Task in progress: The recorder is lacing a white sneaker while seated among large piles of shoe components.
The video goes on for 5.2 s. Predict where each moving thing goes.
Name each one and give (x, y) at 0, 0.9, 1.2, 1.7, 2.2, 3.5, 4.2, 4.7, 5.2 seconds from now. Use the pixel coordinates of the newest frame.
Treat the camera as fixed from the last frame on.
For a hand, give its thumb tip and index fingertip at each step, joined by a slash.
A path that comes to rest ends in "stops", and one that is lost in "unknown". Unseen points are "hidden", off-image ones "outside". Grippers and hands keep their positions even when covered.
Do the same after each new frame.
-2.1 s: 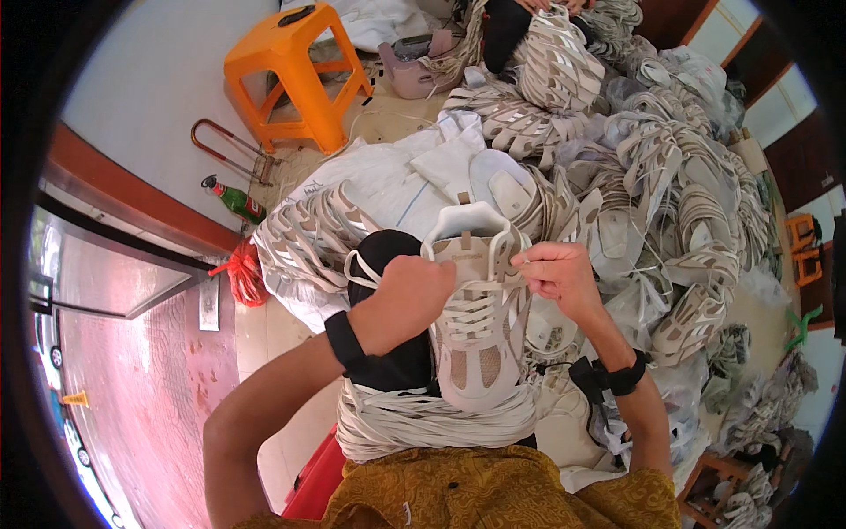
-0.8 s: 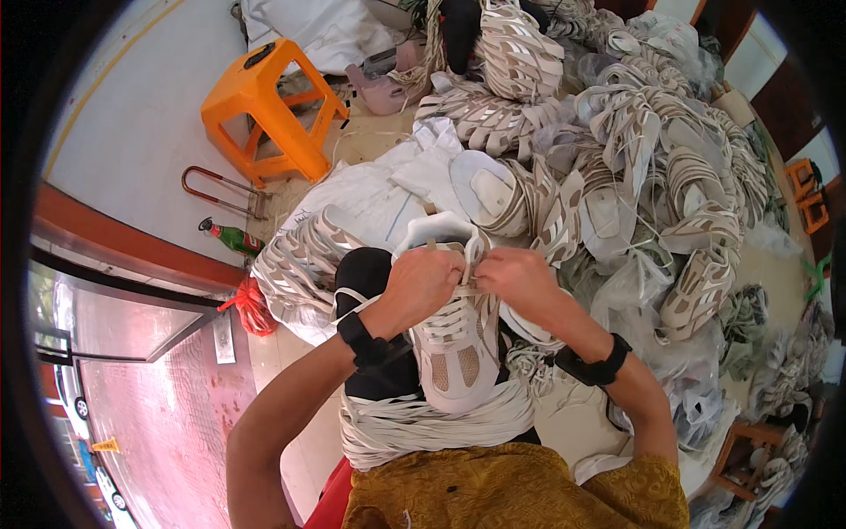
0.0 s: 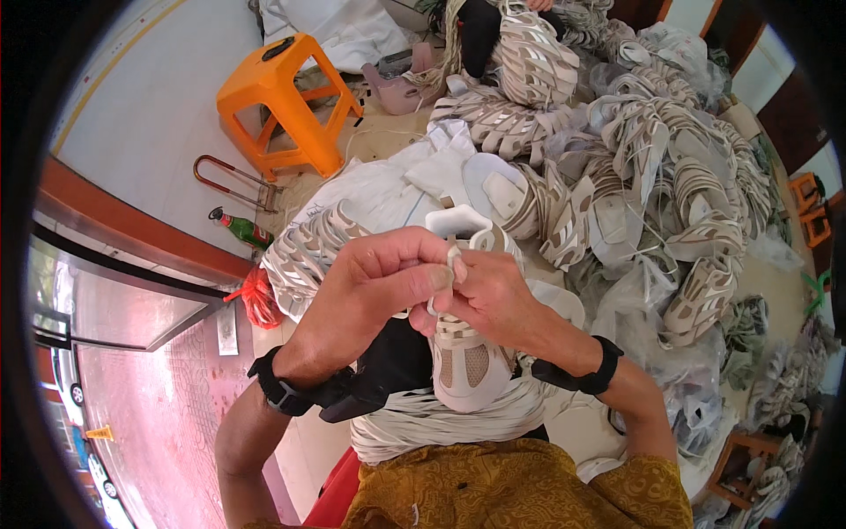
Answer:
white and beige sneaker upper: (469, 331) (468, 309) (469, 311) (469, 312) (465, 311) (466, 305) (465, 311) (467, 308) (472, 308)
flat white shoelace: (453, 298) (450, 287) (451, 288) (452, 289) (455, 283) (456, 277) (454, 303) (461, 293) (465, 295)
left hand: (443, 273)/(456, 279) (345, 203)/(362, 201) (351, 207)/(366, 206) (345, 222)/(364, 216) (266, 231)/(274, 219) (213, 251)/(215, 245) (424, 275)/(423, 270) (423, 282)/(422, 274) (444, 267)/(441, 263)
right hand: (435, 318)/(432, 286) (472, 237)/(485, 211) (466, 241)/(471, 224) (481, 271)/(478, 263) (545, 211)/(544, 209) (673, 189)/(663, 176) (459, 289)/(456, 283) (511, 263)/(504, 254) (498, 267)/(496, 257)

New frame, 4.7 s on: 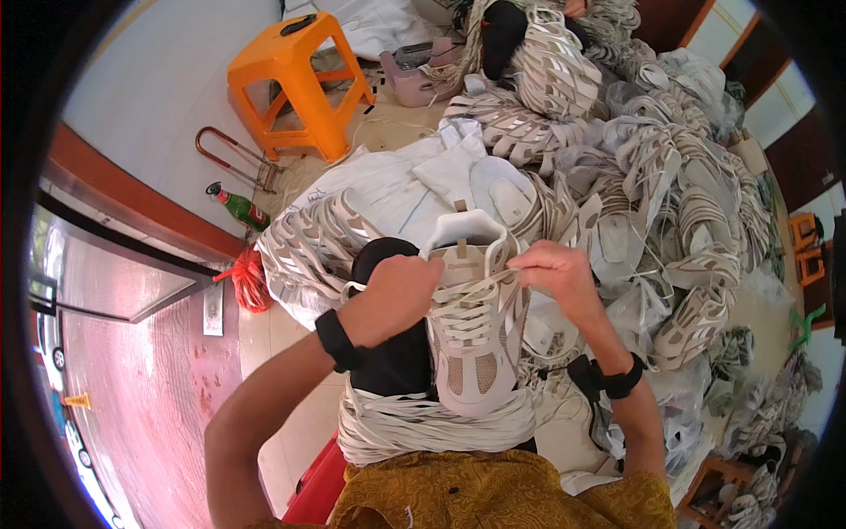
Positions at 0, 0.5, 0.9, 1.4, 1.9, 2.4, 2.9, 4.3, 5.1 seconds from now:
white and beige sneaker upper: (471, 317) (468, 318) (466, 319) (462, 324) (458, 323) (478, 317) (481, 317) (471, 316) (389, 215)
white and beige sneaker upper: hidden hidden hidden hidden hidden hidden hidden (541, 319) (569, 266)
flat white shoelace: (465, 302) (470, 304) (466, 312) (463, 320) (459, 318) (460, 288) (441, 291) (477, 306) (375, 198)
left hand: (427, 286)/(426, 277) (451, 273)/(449, 269) (472, 263)/(468, 265) (480, 270)/(480, 264) (482, 270)/(484, 273) (374, 183)/(378, 178) (392, 92)/(397, 81) (476, 267)/(482, 241) (390, 115)/(393, 119)
right hand: (521, 277)/(515, 267) (505, 279)/(504, 268) (499, 273)/(504, 268) (497, 272)/(501, 270) (496, 272)/(494, 265) (538, 269)/(527, 237) (450, 279)/(431, 254) (538, 338)/(538, 323) (601, 282)/(600, 268)

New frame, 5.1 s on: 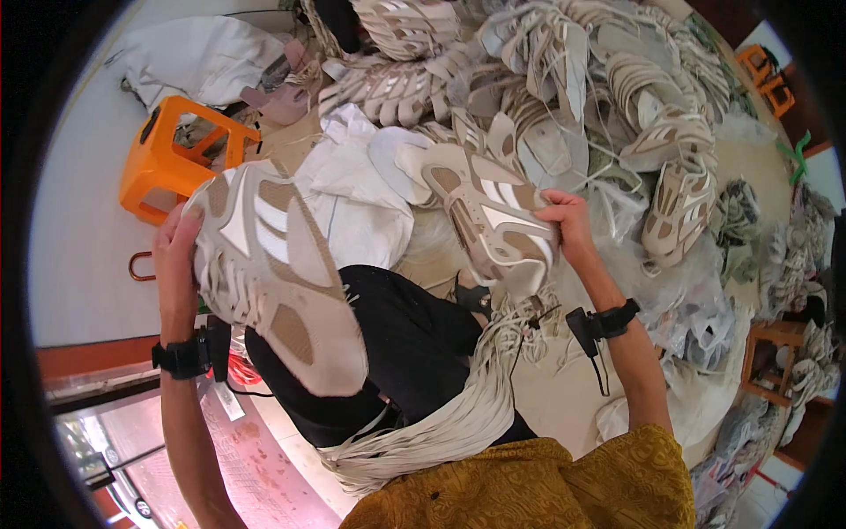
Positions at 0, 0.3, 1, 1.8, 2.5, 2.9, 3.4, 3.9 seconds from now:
white and beige sneaker upper: (275, 271) (276, 208) (259, 290) (259, 290) hidden hidden hidden hidden
white and beige sneaker upper: (492, 216) (525, 196) (351, 317) (386, 338) (382, 353) (392, 348) (365, 347) (365, 347)
flat white shoelace: (231, 284) (246, 231) hidden hidden hidden hidden hidden hidden
flat white shoelace: hidden hidden hidden hidden hidden hidden (512, 398) (507, 334)
left hand: (194, 210)/(209, 201) (212, 164)/(204, 157) (309, 331)/(330, 306) (355, 349)/(318, 323) (393, 372)/(365, 339) (394, 369)/(366, 337) (475, 442)/(463, 418) (363, 459)/(373, 457)
right hand: (537, 216)/(531, 199) (559, 151)/(549, 139) (286, 307)/(281, 281) (378, 229)/(385, 223) (470, 382)/(463, 372) (481, 376)/(475, 373) (577, 353)/(561, 348) (639, 210)/(642, 197)

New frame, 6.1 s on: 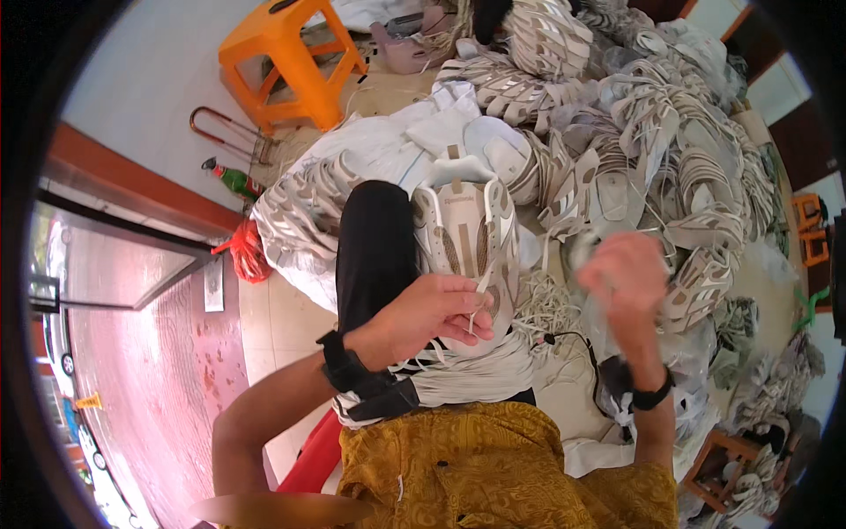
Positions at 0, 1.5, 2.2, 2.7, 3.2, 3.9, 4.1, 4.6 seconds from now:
flat white shoelace: (485, 280) (477, 276) (541, 268) (480, 284) stops
left hand: (480, 298)/(489, 308) (426, 230)/(452, 229) (422, 281)/(426, 267) (467, 311)/(474, 304) (465, 320)/(475, 305) (464, 322)/(477, 304) stops
right hand: (598, 264)/(607, 244) (494, 311)/(493, 297) (619, 242)/(615, 235) (493, 279)/(495, 276) (494, 275)/(500, 276) (489, 274)/(495, 272) (492, 279)/(493, 273) (498, 273)/(496, 270)

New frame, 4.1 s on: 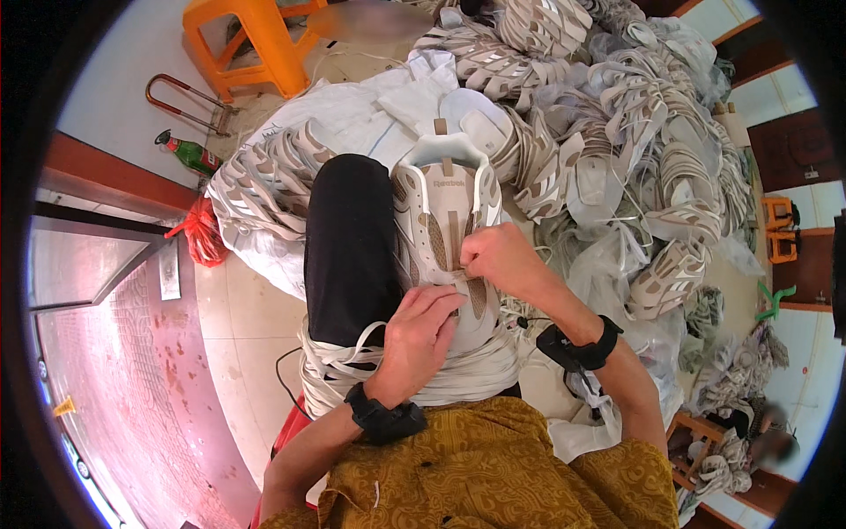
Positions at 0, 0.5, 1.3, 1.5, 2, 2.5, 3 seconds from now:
flat white shoelace: (460, 274) (458, 274) (456, 274) (453, 274) (458, 267) (448, 263) (445, 260)
left hand: (448, 321)/(461, 300) (448, 323)/(462, 302) (444, 325)/(461, 306) (444, 324)/(459, 305) (435, 277)/(438, 272) (434, 266)/(433, 265) (437, 265)/(427, 257)
right hand: (473, 267)/(475, 261) (481, 262)/(479, 259) (479, 258)/(475, 258) (471, 261)/(466, 255) (469, 264)/(464, 252) (456, 265)/(456, 251) (457, 257)/(452, 245)

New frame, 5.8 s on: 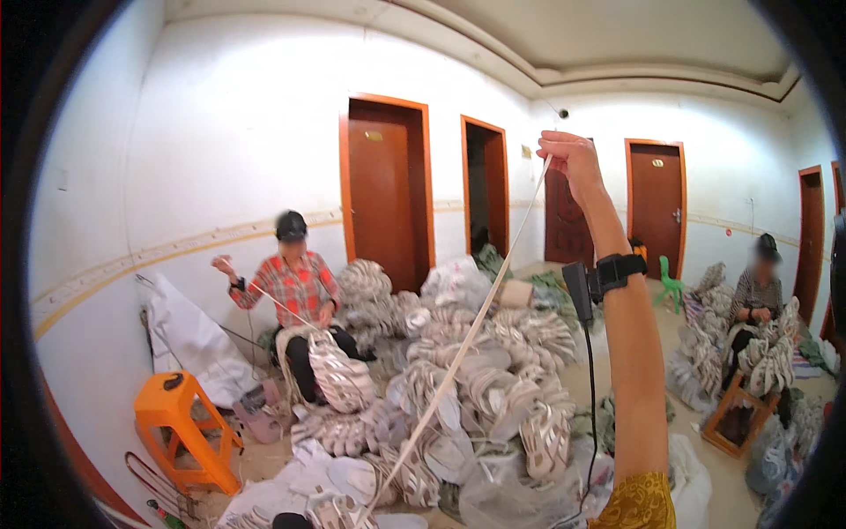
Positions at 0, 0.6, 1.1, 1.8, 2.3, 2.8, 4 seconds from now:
flat white shoelace: (459, 360) (375, 451) outside outside outside stops
right hand: (544, 141)/(541, 134) (449, 37)/(447, 19) (465, 19)/outside (434, 330)/(426, 317) outside outside outside

